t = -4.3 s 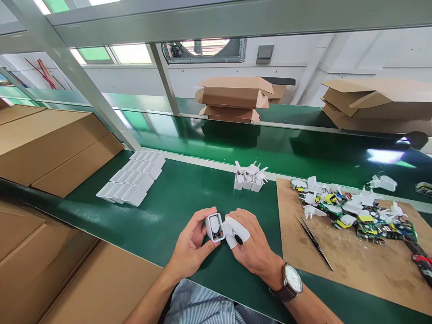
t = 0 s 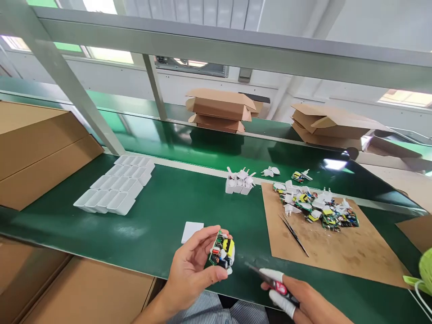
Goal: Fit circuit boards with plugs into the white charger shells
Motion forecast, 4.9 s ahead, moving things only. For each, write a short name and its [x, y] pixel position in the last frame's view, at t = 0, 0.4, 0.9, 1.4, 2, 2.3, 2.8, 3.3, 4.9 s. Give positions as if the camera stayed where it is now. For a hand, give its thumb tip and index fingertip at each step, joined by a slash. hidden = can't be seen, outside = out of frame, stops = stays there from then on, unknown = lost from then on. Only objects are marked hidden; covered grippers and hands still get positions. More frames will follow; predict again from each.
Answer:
circuit board with plug: [222, 251] [219, 251] [219, 256] [216, 259] [216, 257] [216, 255] [203, 248] [205, 257] [221, 248]
red-handled pliers: hidden [258, 244] [250, 235] [249, 236] [246, 233] [243, 230] [224, 218] [227, 223] [352, 248]
left hand: [197, 267]/[192, 226] [190, 268]/[182, 229] [191, 270]/[186, 232] [187, 269]/[182, 234] [190, 266]/[183, 234] [190, 259]/[185, 232] [174, 254]/[172, 227] [176, 263]/[173, 235] [193, 245]/[196, 230]

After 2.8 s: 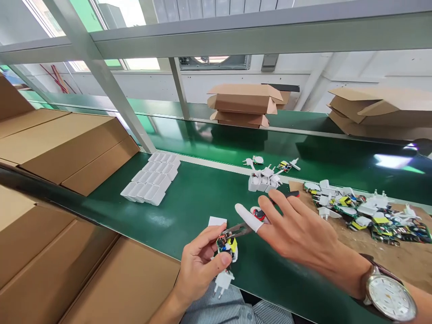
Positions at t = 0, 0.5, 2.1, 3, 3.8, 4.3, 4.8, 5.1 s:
circuit board with plug: [227, 248] [229, 257] [246, 251] [236, 258] [245, 247] [244, 240] [274, 240] [276, 255]
white charger shell: hidden hidden hidden hidden hidden [141, 190] [232, 245] [231, 243]
red-handled pliers: [254, 220] [257, 225] outside outside stops
circuit board with plug: [288, 166] [288, 166] [288, 166] [241, 161] [304, 219] [288, 215] stops
left hand: [199, 250]/[195, 223] [200, 258]/[197, 230] [217, 243]/[219, 228] [211, 155]/[206, 147] [267, 221]/[265, 203] [130, 192]/[128, 189] [200, 256]/[200, 259] [203, 248]/[204, 224]
right hand: [231, 211]/[227, 210] [231, 214]/[219, 208] [349, 240]/[348, 242] [350, 266]/[336, 252] [227, 256]/[222, 251] [238, 253]/[226, 246] [253, 246]/[247, 222] [255, 258]/[250, 231]

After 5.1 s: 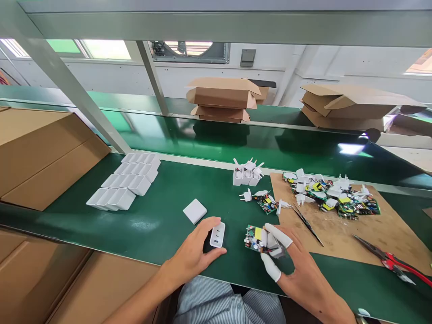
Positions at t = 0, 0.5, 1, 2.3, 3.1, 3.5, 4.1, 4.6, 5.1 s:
circuit board with plug: [257, 239] [238, 244] [234, 244] [228, 237] [223, 236] [219, 229] hidden hidden [232, 232]
white charger shell: [217, 235] [223, 240] [223, 242] [224, 235] [223, 234] [219, 231] [228, 239] [229, 235] [238, 234]
left hand: [191, 244]/[190, 220] [196, 244]/[196, 217] [196, 246]/[196, 218] [196, 246]/[197, 216] [193, 249]/[183, 212] [186, 233]/[184, 215] [203, 242]/[186, 211] [205, 243]/[191, 214] [212, 270]/[182, 213]
right hand: [239, 245]/[234, 221] [222, 257]/[222, 238] [219, 258]/[216, 235] [211, 256]/[206, 231] [207, 245]/[193, 239] [206, 244]/[192, 239] [206, 232]/[197, 228] [207, 230]/[200, 222] [218, 244]/[202, 235]

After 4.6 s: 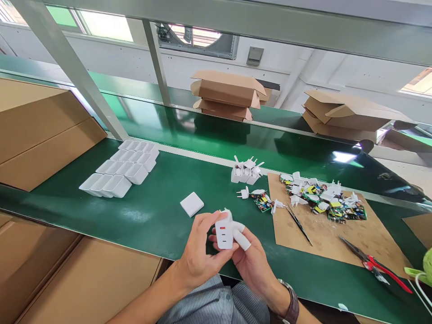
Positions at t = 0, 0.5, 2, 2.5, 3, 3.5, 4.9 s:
circuit board with plug: hidden [226, 229] hidden [230, 232] [229, 219] [231, 214] [210, 211]
white charger shell: [224, 231] [231, 231] [230, 240] [232, 232] [232, 223] [234, 234] [214, 226]
metal tweezers: [299, 225] [299, 225] [299, 225] [299, 225] [299, 225] [299, 225] [283, 235]
left hand: [200, 238]/[190, 208] [205, 263]/[179, 207] [200, 244]/[186, 212] [197, 247]/[177, 209] [199, 248]/[181, 208] [204, 242]/[189, 208] [177, 239]/[204, 231]
right hand: [203, 226]/[196, 218] [211, 240]/[197, 230] [205, 230]/[195, 226] [211, 234]/[202, 224] [210, 228]/[204, 219] [210, 225]/[202, 221] [255, 246]/[251, 230]

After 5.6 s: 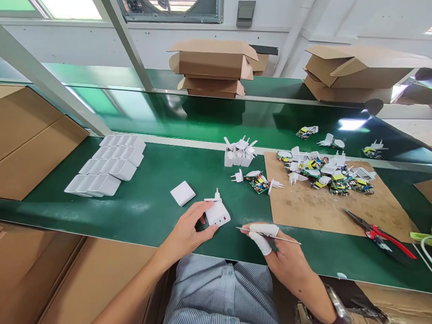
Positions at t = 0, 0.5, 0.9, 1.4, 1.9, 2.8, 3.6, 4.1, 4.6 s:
circuit board with plug: [216, 197] [216, 198] [216, 197] [214, 200] [217, 203] [225, 231] [216, 220] outside hidden
white charger shell: [217, 214] [218, 215] [219, 215] [220, 221] [218, 218] [223, 229] [216, 219] outside outside
metal tweezers: [269, 235] [251, 240] [249, 242] [247, 252] [300, 219] [300, 228] stops
left hand: [181, 218]/[185, 201] [183, 219]/[185, 203] [185, 221]/[187, 204] [188, 227]/[192, 206] [183, 222]/[183, 206] [177, 229]/[180, 210] [184, 229]/[187, 212] outside outside
right hand: [225, 228]/[215, 226] [207, 231]/[201, 226] [208, 234]/[201, 227] [210, 243]/[199, 232] [267, 218]/[258, 209] [205, 235]/[205, 211] [204, 228]/[202, 205] unknown

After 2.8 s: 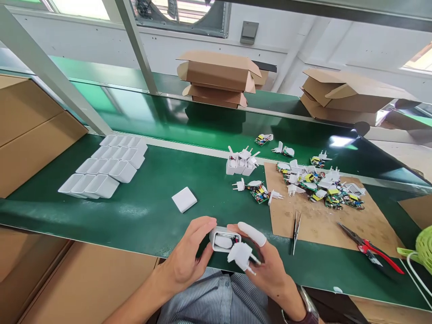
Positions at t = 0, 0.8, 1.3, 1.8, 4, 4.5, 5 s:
circuit board with plug: [228, 242] [218, 230] outside hidden hidden hidden hidden
white charger shell: [225, 240] [217, 229] outside hidden hidden hidden hidden
red-handled pliers: [365, 245] [365, 245] [365, 245] [365, 245] [365, 245] [365, 245] [385, 259]
circuit board with plug: [264, 140] [264, 140] [264, 140] [264, 140] [243, 123] [326, 213] [336, 235]
circuit board with plug: [319, 160] [319, 160] [319, 160] [319, 160] [319, 160] [319, 160] [278, 161]
left hand: [177, 238]/[184, 218] [185, 238]/[190, 220] outside outside [212, 121]/[208, 108] [282, 208]/[292, 203] [230, 151]/[229, 145]

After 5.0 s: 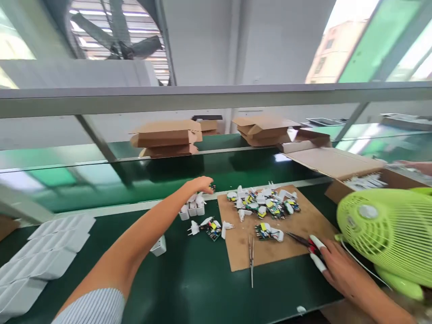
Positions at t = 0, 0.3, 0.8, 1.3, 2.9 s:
white charger shell: [159, 246] [159, 246] [159, 246] [159, 246] [168, 219]
red-handled pliers: [309, 244] [333, 247] [327, 247] [327, 247] hidden
circuit board with plug: [215, 230] [215, 230] [215, 230] [215, 240] hidden
circuit board with plug: [211, 186] [205, 192] [263, 204] hidden hidden
left hand: [184, 187]/[183, 181] [178, 188]/[178, 181] [220, 207]/[228, 200] [175, 238]/[183, 223] [148, 242]/[147, 213]
right hand: [293, 253]/[278, 239] [284, 237]/[278, 231] [265, 236]/[258, 227] [237, 230]/[231, 221] [196, 220]/[189, 216]

